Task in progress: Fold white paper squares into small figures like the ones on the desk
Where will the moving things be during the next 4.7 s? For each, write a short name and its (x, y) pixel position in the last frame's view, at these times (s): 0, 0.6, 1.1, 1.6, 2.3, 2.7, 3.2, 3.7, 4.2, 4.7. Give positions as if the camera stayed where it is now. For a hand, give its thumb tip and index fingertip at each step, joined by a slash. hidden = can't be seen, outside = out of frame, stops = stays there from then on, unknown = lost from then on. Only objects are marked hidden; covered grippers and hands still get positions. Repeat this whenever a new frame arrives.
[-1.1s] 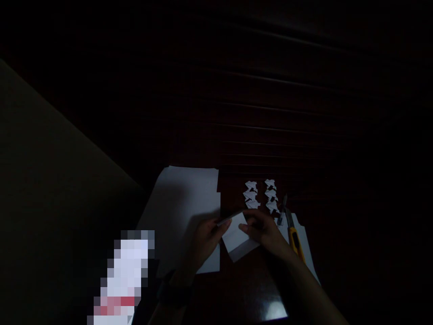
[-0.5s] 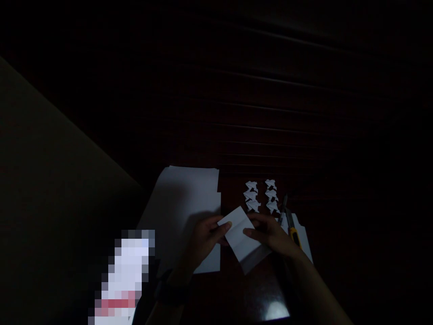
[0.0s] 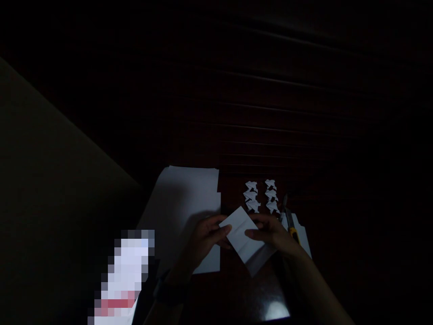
white paper sheet being folded: (246, 240) (249, 245) (246, 244) (245, 249) (239, 253) (236, 251) (235, 253) (238, 223) (237, 221) (239, 224)
left hand: (231, 227)/(234, 221) (231, 230)/(235, 230) (222, 220)/(230, 220) (230, 221)/(229, 226) (226, 222)/(226, 231) (234, 229)/(231, 219) (223, 222)/(220, 208) (233, 223)/(233, 226) stops
right hand: (249, 234)/(242, 220) (251, 231)/(247, 227) (251, 234)/(244, 229) (244, 233)/(244, 238) (243, 236)/(257, 248) (241, 237)/(255, 249) (242, 239)/(256, 251) (247, 220)/(250, 233) (243, 227)/(243, 211) (248, 223)/(245, 210)

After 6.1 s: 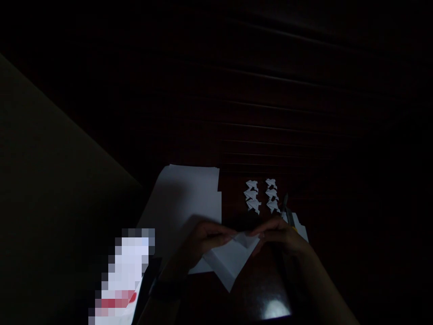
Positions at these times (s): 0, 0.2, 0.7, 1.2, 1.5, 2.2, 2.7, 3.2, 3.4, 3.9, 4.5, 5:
white paper sheet being folded: (231, 257) (230, 258) (235, 251) (237, 232) (238, 234) (239, 235) (238, 234) (239, 228) (238, 228) (237, 227) (235, 228) (235, 231)
left hand: (230, 238)/(236, 233) (229, 238)/(234, 234) (236, 240)/(241, 236) (235, 227)/(235, 215) (237, 228)/(237, 220) (237, 223)/(240, 222) (237, 223)/(238, 221) (234, 222)/(237, 219) (234, 222)/(236, 218) (234, 223)/(233, 218) stops
right hand: (260, 236)/(250, 235) (261, 239)/(254, 240) (258, 241)/(252, 239) (244, 227)/(243, 223) (244, 222)/(251, 232) (248, 216)/(248, 227) (244, 221)/(247, 225) (247, 218)/(249, 222) (246, 219)/(249, 222) (249, 217)/(247, 211) (241, 227)/(240, 225) (240, 225)/(243, 228)

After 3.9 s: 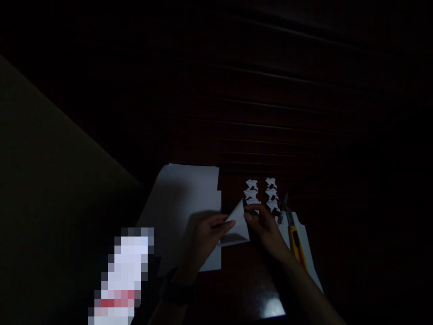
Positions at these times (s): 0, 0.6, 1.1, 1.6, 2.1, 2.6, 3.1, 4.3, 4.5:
right hand: (249, 216)/(247, 211) (241, 226)/(240, 224) (240, 225)/(242, 228) (243, 222)/(246, 231) (246, 218)/(246, 230) (241, 224)/(244, 229) (244, 222)/(246, 232) (248, 216)/(250, 225) (248, 217)/(250, 227)

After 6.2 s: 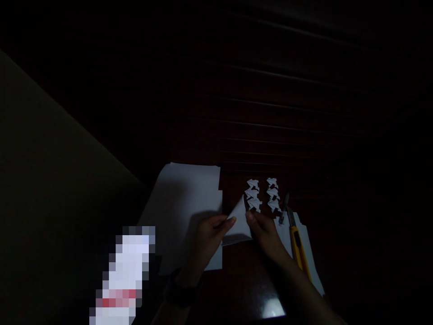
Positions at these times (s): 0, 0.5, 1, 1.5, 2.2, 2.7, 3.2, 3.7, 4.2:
white paper sheet being folded: (237, 225) (238, 226) (237, 233) (236, 234) (234, 239) (231, 247) stops
right hand: (250, 216)/(249, 228) (249, 217)/(247, 227) (245, 222)/(249, 232) (245, 225)/(243, 231) (241, 228)/(245, 239) (237, 235)/(242, 244) stops

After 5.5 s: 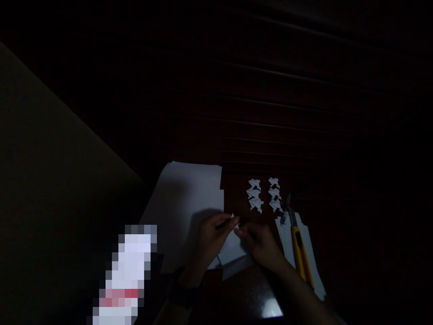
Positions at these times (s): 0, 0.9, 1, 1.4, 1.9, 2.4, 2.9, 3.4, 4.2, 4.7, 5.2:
white paper sheet being folded: (233, 249) (232, 247) (232, 247) (236, 241) (234, 244) (232, 247) (233, 245) (235, 237) (238, 235) (240, 232) (237, 235)
left hand: (237, 220)/(236, 220) (232, 218)/(233, 219) (231, 217)/(232, 219) (238, 222)/(238, 227) (234, 220)/(233, 226) (230, 217)/(233, 218) (232, 216)/(231, 226) (235, 218)/(233, 228) (236, 218)/(235, 230) (237, 220)/(235, 231) (233, 220)/(236, 224)
right hand: (239, 230)/(242, 243) (236, 238)/(239, 243) (236, 237)/(239, 243) (242, 229)/(244, 238) (239, 233)/(242, 241) (237, 237)/(240, 243) (238, 234)/(241, 242) (243, 226)/(242, 235) (244, 225)/(246, 232) (247, 222)/(249, 230) (244, 225)/(247, 234)

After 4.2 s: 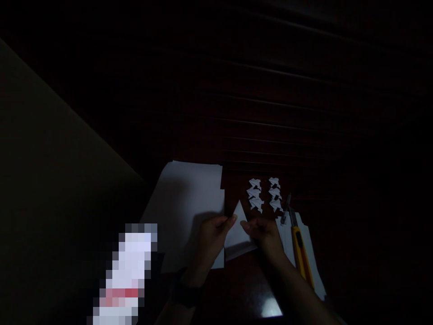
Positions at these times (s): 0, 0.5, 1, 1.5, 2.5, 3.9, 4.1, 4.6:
white paper sheet being folded: (238, 234) (241, 231) (237, 234) (248, 243) (254, 240) (233, 256) (232, 258) (230, 262)
left hand: (237, 217)/(235, 229) (237, 219)/(236, 230) (233, 219)/(236, 223) (246, 228)/(245, 240) (241, 231)/(244, 237) (237, 243)/(230, 252) (236, 245)/(229, 254) (239, 241)/(237, 251)
right hand: (245, 224)/(247, 231) (247, 221)/(249, 229) (245, 224)/(248, 233) (252, 216)/(255, 225) (264, 213)/(264, 219) (259, 223)/(264, 228) (259, 222)/(258, 221) (243, 237)/(244, 231)

